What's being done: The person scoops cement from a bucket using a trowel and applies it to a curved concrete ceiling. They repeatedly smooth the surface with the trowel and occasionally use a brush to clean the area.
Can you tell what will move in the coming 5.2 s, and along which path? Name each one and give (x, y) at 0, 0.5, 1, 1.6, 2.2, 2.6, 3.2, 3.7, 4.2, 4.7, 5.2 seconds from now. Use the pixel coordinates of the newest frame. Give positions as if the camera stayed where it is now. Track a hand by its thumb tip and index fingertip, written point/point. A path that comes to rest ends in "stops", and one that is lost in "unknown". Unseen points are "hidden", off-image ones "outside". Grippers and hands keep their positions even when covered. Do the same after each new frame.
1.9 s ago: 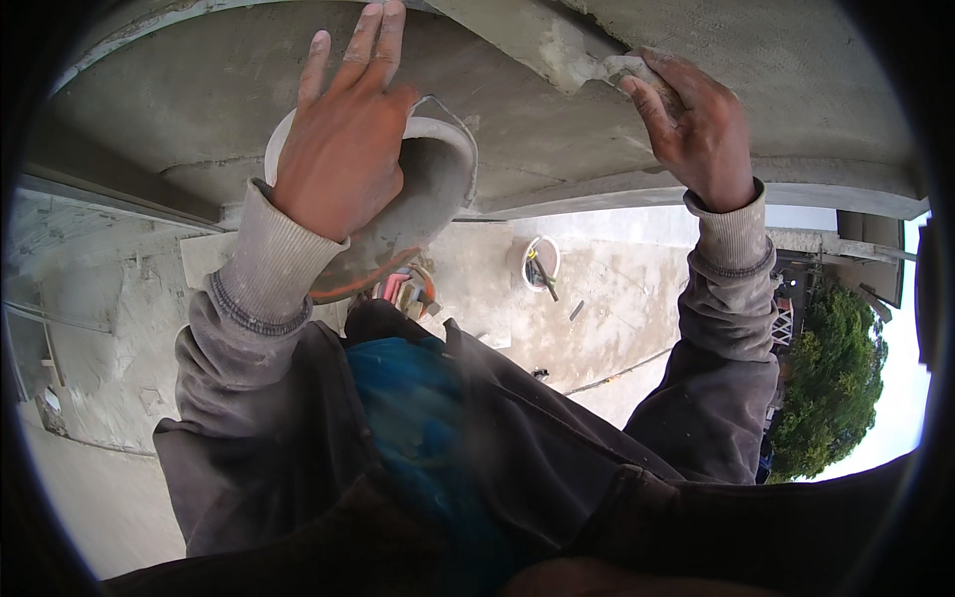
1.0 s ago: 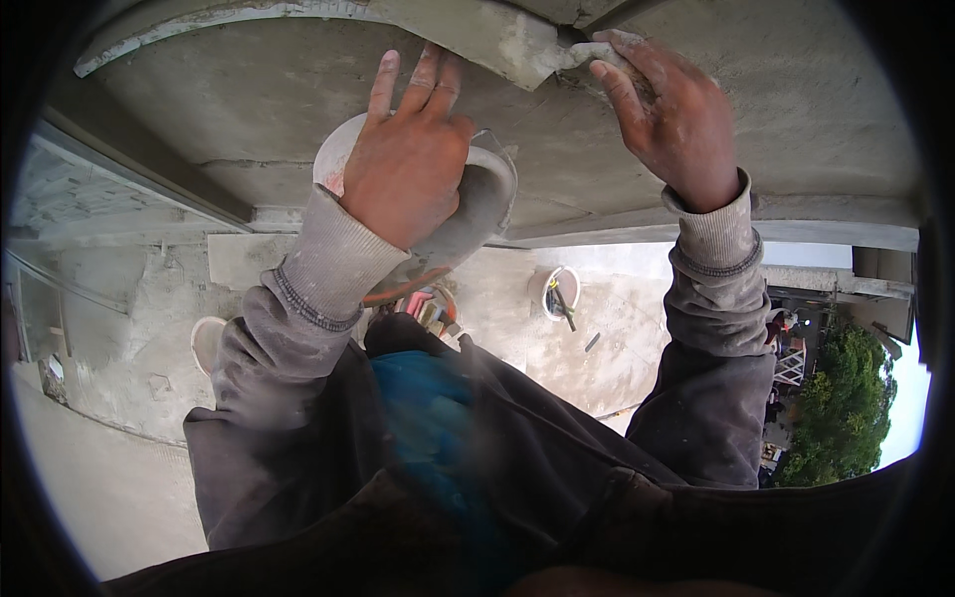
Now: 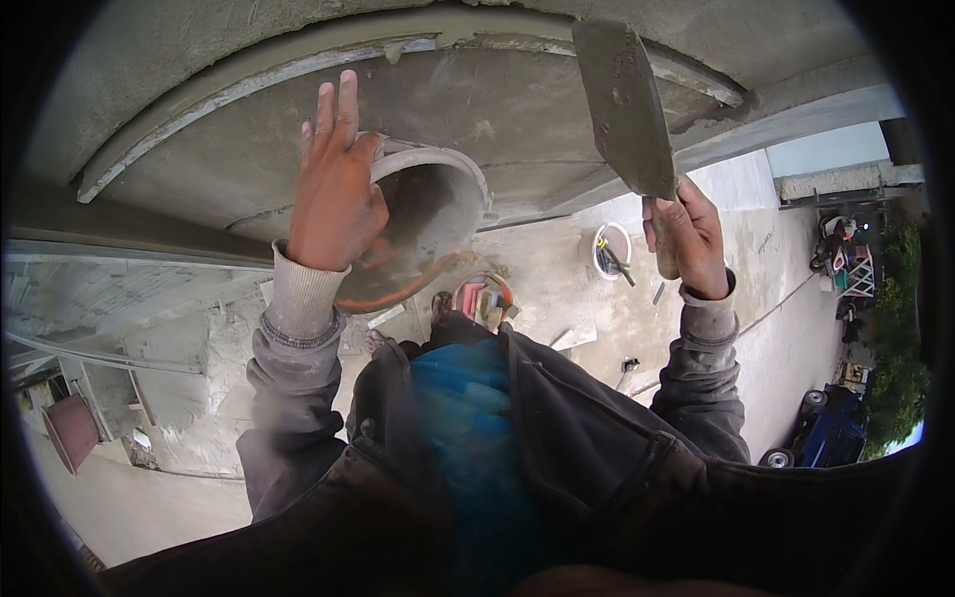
steel trowel with wooden handle: (639, 149) (431, 133) (402, 105) (432, 128) (474, 40) (426, 57) (515, 37) (675, 116) (386, 317) (241, 278) (222, 330)
mortar-coated bucket: (410, 224) (311, 302) (248, 323) (251, 322) (294, 327) (307, 323) (309, 325) (313, 315) (275, 277) (218, 302) (246, 316)
left hand: (354, 181)/(373, 147) (255, 295)/(267, 260) (200, 318)/(207, 303) (208, 324)/(213, 305) (251, 337)/(252, 317) (265, 343)/(255, 299) (268, 343)/(260, 305) (268, 340)/(264, 301) (235, 316)/(228, 312) (204, 356)/(183, 324) (205, 360)/(190, 347)
right hand: (660, 194)/(644, 185) (402, 179)/(390, 172) (366, 138)/(365, 135) (496, 168)/(521, 141) (521, 40)/(525, 9) (483, 45)/(482, 14) (573, 43)/(576, 21) (719, 152)/(727, 138) (444, 351)/(449, 318) (269, 312)/(275, 282) (251, 358)/(270, 355)

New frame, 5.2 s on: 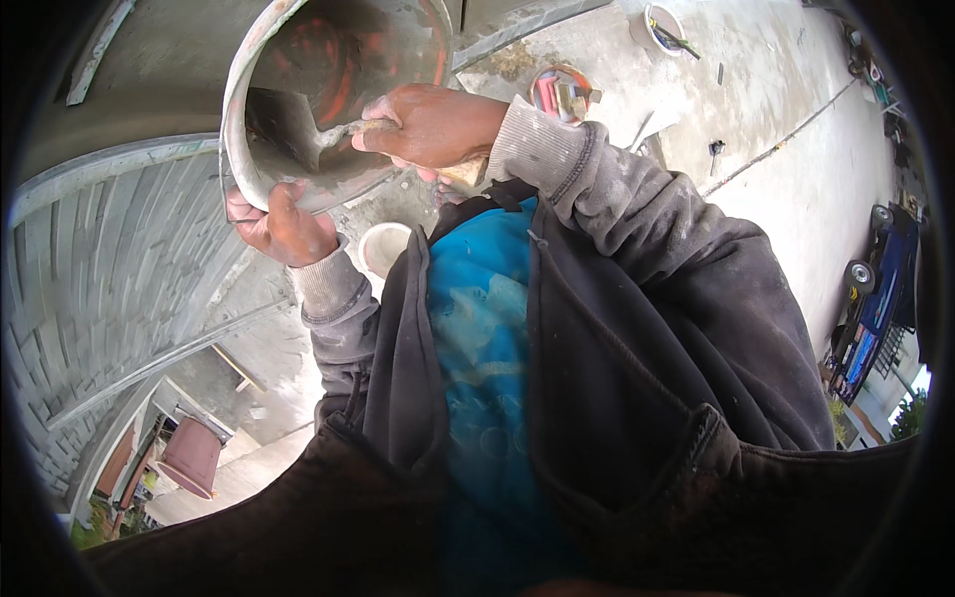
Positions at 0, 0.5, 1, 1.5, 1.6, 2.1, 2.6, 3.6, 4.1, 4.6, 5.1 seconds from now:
steel trowel with wooden handle: (306, 134) outside hidden hidden hidden hidden outside (625, 167) (626, 132) (595, 91) (573, 112)
mortar-coated bucket: (336, 97) (408, 10) outside outside outside outside outside (432, 294) (490, 171) (481, 172) (481, 172)
orange bucket with brushes and red float: (561, 96) (561, 96) (561, 96) (561, 96) (561, 96) (561, 96) (561, 96) (561, 96) (561, 96) (561, 96) (545, 126)
left hand: (291, 187)/(265, 184) (345, 117)/(322, 114) outside outside outside outside outside (432, 336)/(423, 339) (456, 206)/(451, 204) (440, 228)/(430, 231) (529, 171)/(520, 174)
right hand: (359, 142)/(381, 145) (664, 23)/(639, 10) unknown

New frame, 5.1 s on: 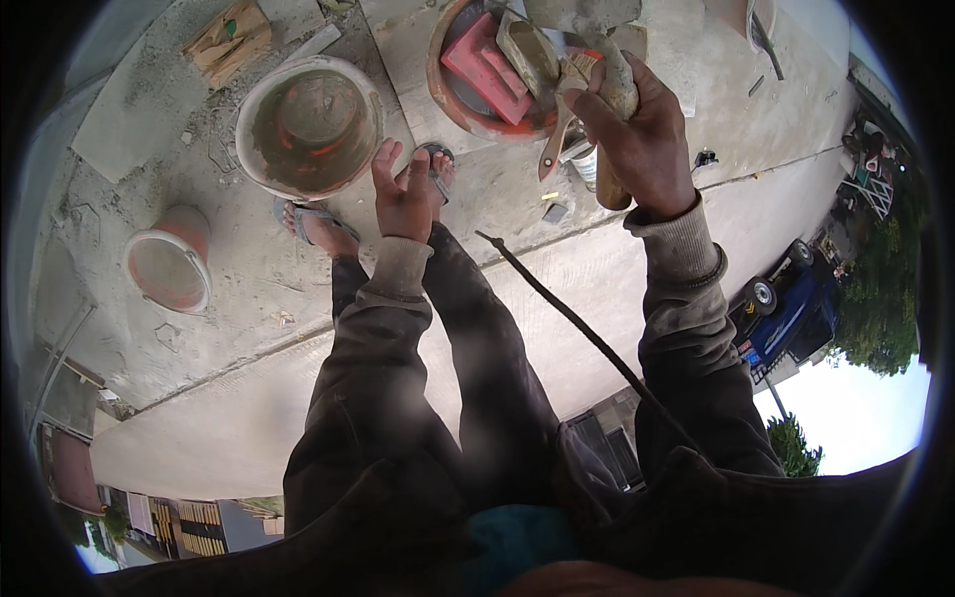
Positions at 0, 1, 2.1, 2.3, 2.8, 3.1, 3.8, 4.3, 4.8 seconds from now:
steel trowel with wooden handle: (612, 75) (263, 340) (269, 333) (319, 315) (577, 79) (628, 32) (589, 178) (146, 364) (92, 309)
orange bucket with brushes and red float: (500, 67) (354, 244) (358, 234) (387, 230) (516, 121) (562, 60) stops
dusty white bucket of cement powder: (169, 264) (169, 264) (169, 264) (169, 264) (169, 264) (169, 264) (168, 262) (134, 337) (77, 351)
left hand: (418, 153)/(397, 145) (336, 326)/(349, 313) (342, 326)/(350, 311) (351, 322)/(364, 316) (375, 299)/(386, 298) (305, 296)/(319, 293) (205, 273)/(215, 268) (177, 352)/(169, 345) (113, 375)/(110, 360)
right hand: (572, 96)/(583, 82) (340, 387)/(323, 358) (344, 384)/(324, 349) (397, 383)/(391, 345) (575, 166)/(585, 149) (616, 94)/(622, 88) (583, 244)/(610, 240) (186, 419)/(182, 370) unknown

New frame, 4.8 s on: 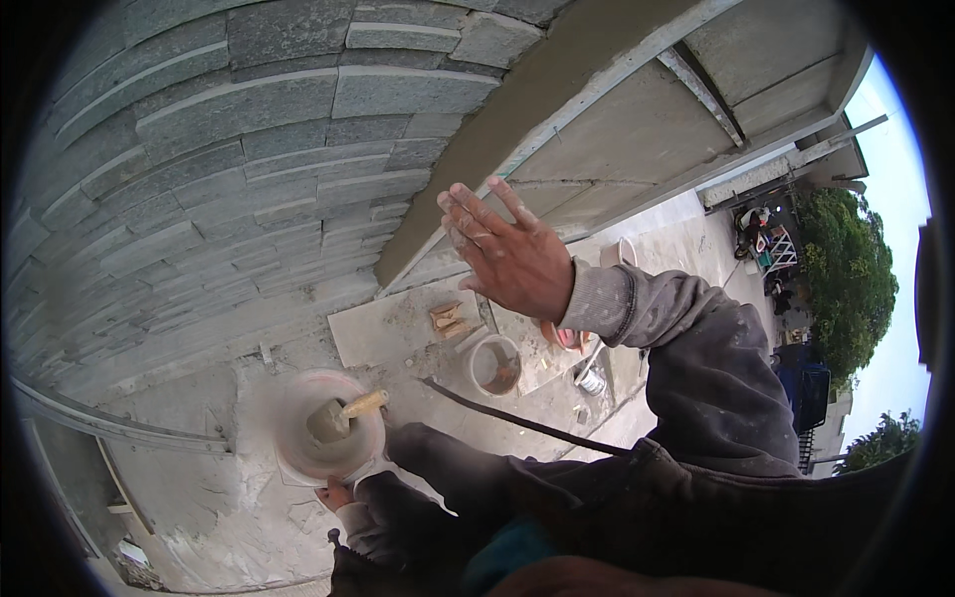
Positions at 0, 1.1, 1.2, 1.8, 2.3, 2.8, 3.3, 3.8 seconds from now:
steel trowel with wooden handle: (343, 415) (305, 398) (311, 404) (309, 447) (305, 439) (317, 408) (472, 407) (528, 401)
dusty white bucket of cement powder: (325, 427) (277, 400) (284, 405) (284, 436) (278, 429) (290, 400) (477, 415) (545, 413)
left hand: (332, 472)/(318, 467) (263, 444)/(252, 433) (263, 448)/(252, 438) (286, 496)/(271, 489) (283, 493)/(272, 486) (286, 464)/(270, 440) (419, 456)/(407, 431) (496, 436)/(489, 421)
right hand: (466, 288)/(452, 232) outside outside (434, 272)/(421, 250) (434, 272)/(422, 251) (379, 405)/(384, 376) (486, 443)/(487, 424) (535, 436)/(532, 417)

